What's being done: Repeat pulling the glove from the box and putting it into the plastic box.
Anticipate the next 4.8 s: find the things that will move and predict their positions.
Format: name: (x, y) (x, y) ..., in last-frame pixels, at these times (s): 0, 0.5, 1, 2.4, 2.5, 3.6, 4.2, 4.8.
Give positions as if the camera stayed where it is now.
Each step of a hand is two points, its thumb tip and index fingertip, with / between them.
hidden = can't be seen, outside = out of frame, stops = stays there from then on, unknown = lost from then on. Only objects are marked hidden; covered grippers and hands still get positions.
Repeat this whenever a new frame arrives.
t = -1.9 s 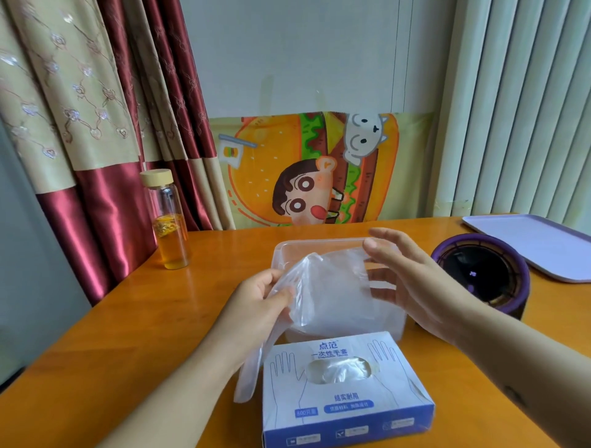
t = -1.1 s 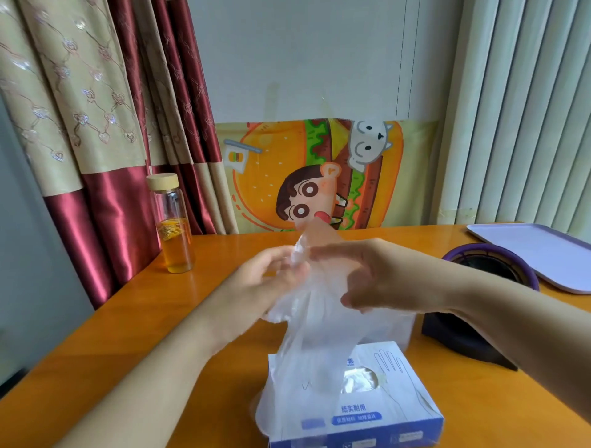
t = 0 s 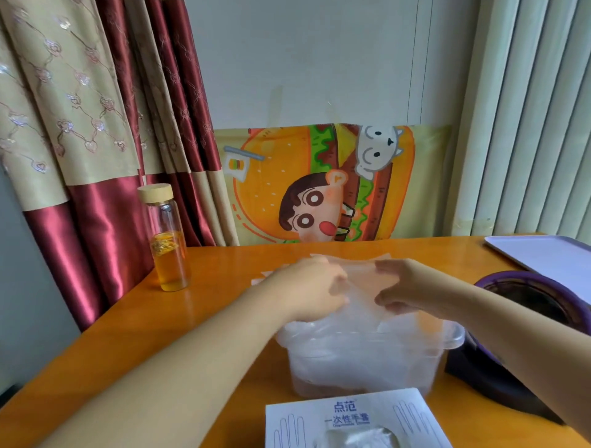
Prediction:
clear disposable plastic glove: (356, 300) (359, 329) (360, 330) (342, 336) stops
clear disposable plastic glove: hidden hidden hidden (356, 441) (360, 433) (332, 395) (308, 374) (381, 383)
blue and white glove box: (356, 427) (356, 427) (356, 427) outside outside (352, 435) stops
left hand: (350, 293)/(350, 271) (344, 357)/(351, 324) (346, 337)/(358, 311) outside/(355, 367) outside/(355, 368) (330, 346)/(336, 357) (283, 326)/(285, 336) (236, 296)/(224, 272)
right hand: (378, 303)/(372, 263) (379, 316)/(372, 288) (384, 332)/(374, 313) (351, 409)/(349, 400) (355, 391)/(354, 383) (361, 381)/(346, 384) (358, 447)/(336, 375) (383, 293)/(380, 300)

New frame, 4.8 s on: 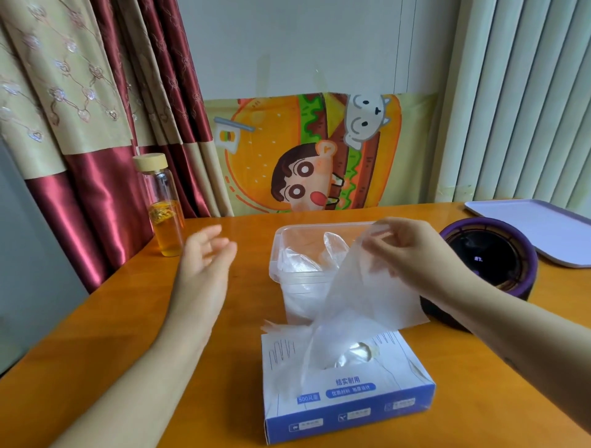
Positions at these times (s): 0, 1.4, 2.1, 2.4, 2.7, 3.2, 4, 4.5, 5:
clear disposable plastic glove: (356, 300) (323, 236) (340, 265) (348, 276) (342, 274) (329, 268) stops
left hand: (234, 238)/(222, 220) (248, 159)/(254, 154) (307, 264)/(306, 255) (344, 284)/(339, 268) (314, 285)/(317, 285) (331, 241)/(339, 226) (344, 381)/(344, 333) (344, 381)/(343, 337) (347, 386)/(348, 325)
right hand: (358, 231)/(356, 238) (338, 211)/(326, 184) (373, 270)/(372, 254) (353, 259)/(343, 243) (363, 273)/(351, 268) (339, 240)/(334, 228) (339, 343)/(330, 333) (335, 350)/(324, 340) (337, 354)/(330, 342)

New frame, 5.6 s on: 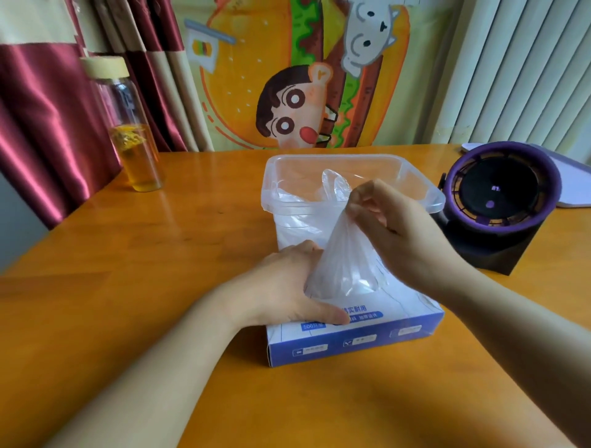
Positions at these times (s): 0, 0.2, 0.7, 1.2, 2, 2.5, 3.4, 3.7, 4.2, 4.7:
clear disposable plastic glove: (344, 259) (358, 220) (366, 195) (329, 178) (319, 165) (349, 203) (349, 183) stops
blue and white glove box: (353, 312) (353, 306) (342, 290) (342, 290) (342, 290) (342, 290) (342, 290) (349, 311) stops
left hand: (359, 317)/(347, 262) (365, 315)/(355, 255) (366, 183)/(356, 94) (341, 115)/(323, 145) (252, 79)/(268, 81) (338, 218)/(333, 198) (339, 186)/(353, 175) (349, 316)/(349, 252) (356, 324)/(346, 244) (353, 322)/(328, 231)
right hand: (346, 203)/(344, 207) (370, 151)/(370, 158) (330, 117)/(336, 128) (360, 89)/(341, 111) (368, 155)/(354, 145) (380, 198)/(373, 182) (357, 243)/(343, 229) (349, 286)/(340, 275) (340, 283)/(322, 278) (335, 283)/(333, 283)

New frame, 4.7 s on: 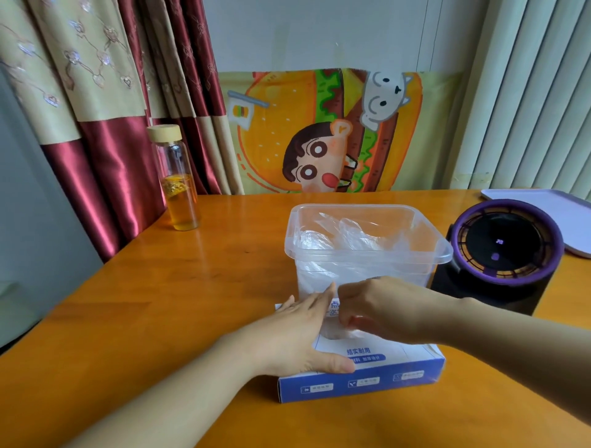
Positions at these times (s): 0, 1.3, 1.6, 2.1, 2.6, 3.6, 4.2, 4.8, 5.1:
clear disposable plastic glove: (338, 328) (344, 325) (354, 293) (345, 269) (363, 258) (386, 238) (386, 230) (337, 232) (342, 217)
clear disposable plastic glove: hidden hidden hidden hidden hidden (285, 296) (316, 318) stops
blue and white glove box: (360, 356) (359, 356) (360, 352) (362, 349) (362, 349) (352, 351) (349, 336) stops
left hand: (358, 364)/(339, 276) (362, 367)/(349, 284) (362, 369)/(348, 307) (360, 283)/(357, 251) (305, 249)/(317, 247) (352, 318)/(362, 323) (389, 249)/(370, 241) (312, 208)/(330, 206) (319, 202)/(332, 201)
right hand: (343, 325)/(342, 325) (335, 307)/(324, 291) (363, 252)/(361, 253) (366, 247)/(356, 254) (401, 227)/(391, 237) (417, 202)/(408, 215) (393, 146)/(382, 160) (384, 160)/(375, 156) (379, 188)/(372, 175)

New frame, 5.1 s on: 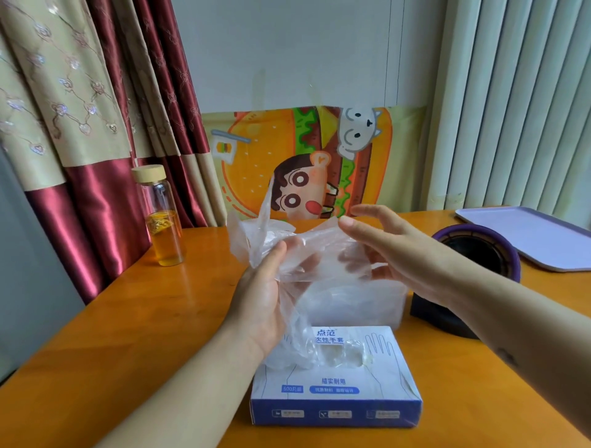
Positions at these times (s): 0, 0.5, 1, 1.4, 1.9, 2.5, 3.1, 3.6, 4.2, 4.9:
clear disposable plastic glove: (309, 254) (296, 238) (231, 211) (259, 214) (328, 244) (347, 264) (329, 266) (329, 266) (329, 266) hidden
clear disposable plastic glove: (297, 351) (297, 351) (297, 351) (297, 351) (297, 351) (297, 351) (297, 351) (343, 354) (327, 304) (319, 278)
blue and white glove box: (335, 377) (335, 377) (335, 377) (335, 377) (335, 377) (335, 377) (335, 377) (338, 390) (334, 378) (334, 368)
left hand: (291, 239)/(303, 237) (201, 258)/(198, 256) (242, 209)/(251, 209) (206, 220)/(206, 219) (337, 253)/(337, 230) (319, 291)/(322, 290) (339, 269)/(343, 249) (346, 361)/(357, 331) (327, 368)/(327, 327) (313, 245)/(312, 253)
right hand: (340, 228)/(339, 211) (319, 225)/(286, 189) (277, 204)/(234, 194) (300, 201)/(274, 178) (353, 247)/(336, 227) (368, 263)/(358, 253) (340, 281)/(343, 259) (343, 361)/(335, 335) (342, 270)/(342, 275) (353, 215)/(341, 232)

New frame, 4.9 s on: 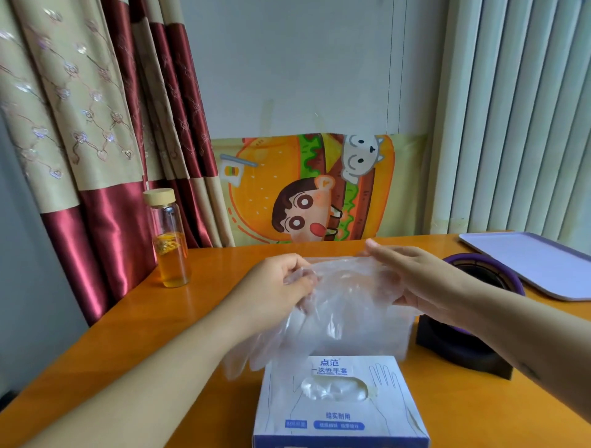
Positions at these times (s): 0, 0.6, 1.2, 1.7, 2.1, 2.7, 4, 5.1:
clear disposable plastic glove: (323, 305) (307, 293) (321, 281) (322, 287) (265, 257) (338, 290) (321, 306) (321, 306)
clear disposable plastic glove: hidden hidden hidden (333, 389) (333, 389) (333, 389) (333, 389) (335, 371)
left hand: (318, 273)/(317, 282) (297, 260)/(314, 284) (345, 326)/(341, 328) (301, 262)/(303, 235) (247, 208)/(245, 216) (339, 251)/(337, 242) (330, 286)/(340, 282) (334, 438)/(340, 365)
right hand: (358, 246)/(346, 260) (347, 285)/(318, 253) (345, 286)/(330, 222) (333, 279)/(299, 213) (291, 237)/(287, 204) (367, 283)/(358, 253) (337, 317)/(333, 315) (326, 325)/(326, 325)

